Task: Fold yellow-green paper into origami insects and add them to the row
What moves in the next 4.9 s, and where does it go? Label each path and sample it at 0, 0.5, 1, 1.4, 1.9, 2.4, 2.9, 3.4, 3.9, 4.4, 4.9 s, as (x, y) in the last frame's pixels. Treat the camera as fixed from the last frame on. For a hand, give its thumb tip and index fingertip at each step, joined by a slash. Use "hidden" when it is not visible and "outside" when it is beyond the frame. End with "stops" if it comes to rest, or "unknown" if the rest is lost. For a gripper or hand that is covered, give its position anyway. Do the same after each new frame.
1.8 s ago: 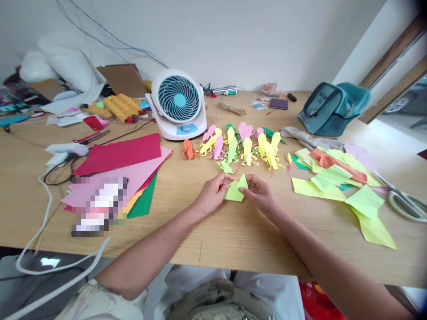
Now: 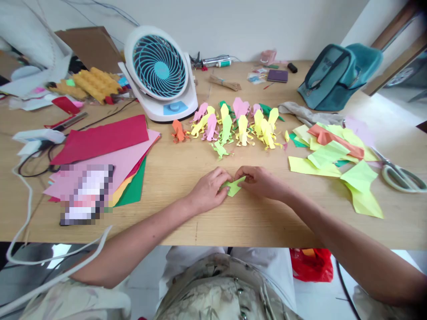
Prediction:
left hand: (226, 186)/(233, 183) (230, 188)/(230, 191) (227, 191)/(234, 189) (227, 197)/(238, 192) (228, 195)/(239, 190) (230, 195)/(239, 190) (226, 192)/(231, 193) (226, 190)/(231, 191) (225, 198)/(236, 191) (224, 205)/(234, 193) (224, 204)/(234, 192)
right hand: (242, 184)/(237, 182) (246, 188)/(239, 190) (245, 193)/(242, 198) (248, 198)/(241, 199) (248, 199)/(240, 194) (249, 199)/(243, 196) (246, 191)/(243, 194) (246, 186)/(248, 191) stops

